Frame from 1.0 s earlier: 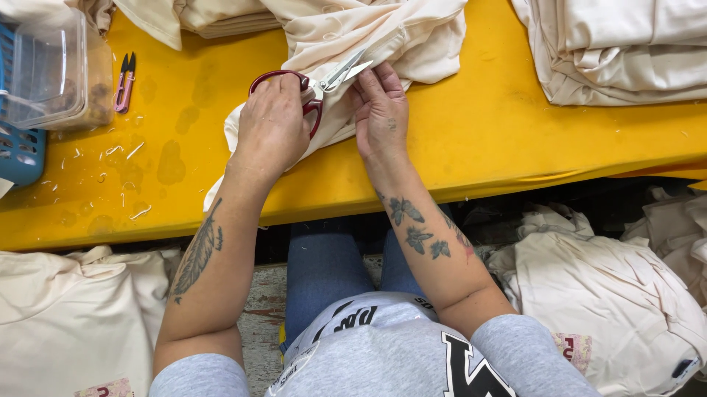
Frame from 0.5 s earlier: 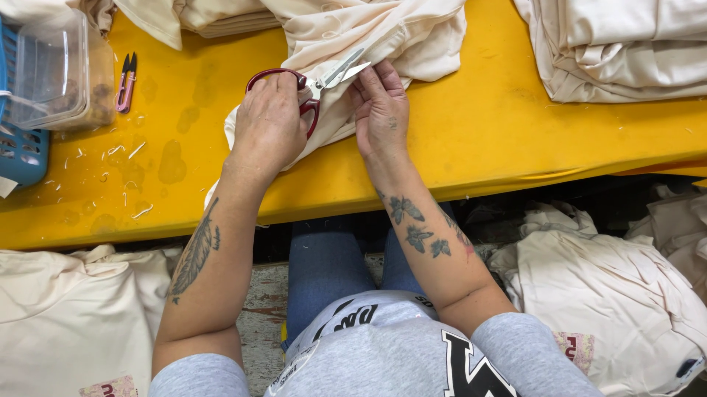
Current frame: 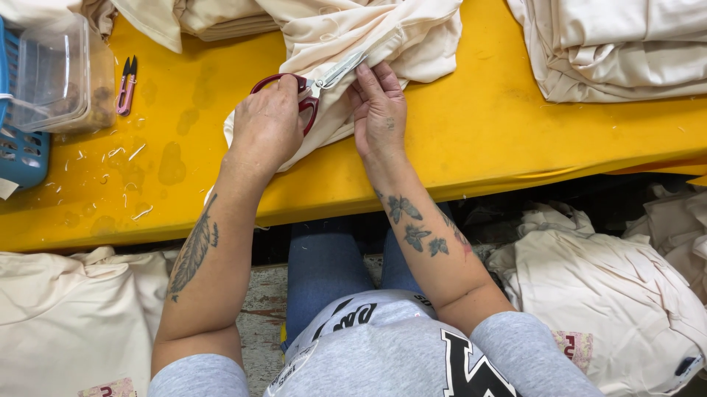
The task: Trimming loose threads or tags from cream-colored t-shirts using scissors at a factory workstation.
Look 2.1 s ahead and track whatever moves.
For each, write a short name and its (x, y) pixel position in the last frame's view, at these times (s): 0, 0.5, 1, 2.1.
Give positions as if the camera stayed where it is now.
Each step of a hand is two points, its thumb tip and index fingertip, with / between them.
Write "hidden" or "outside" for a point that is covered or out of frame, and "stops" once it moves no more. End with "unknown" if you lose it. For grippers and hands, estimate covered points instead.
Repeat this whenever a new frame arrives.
red-handled scissors: (315, 85) (325, 83) (327, 82) (334, 75)
left hand: (287, 113)/(290, 95) (303, 112)/(301, 93) (308, 109)/(303, 96) (319, 98)/(312, 87)
right hand: (361, 67)/(367, 50) (372, 60)/(380, 40) (385, 50)/(390, 37) (389, 46)/(400, 30)

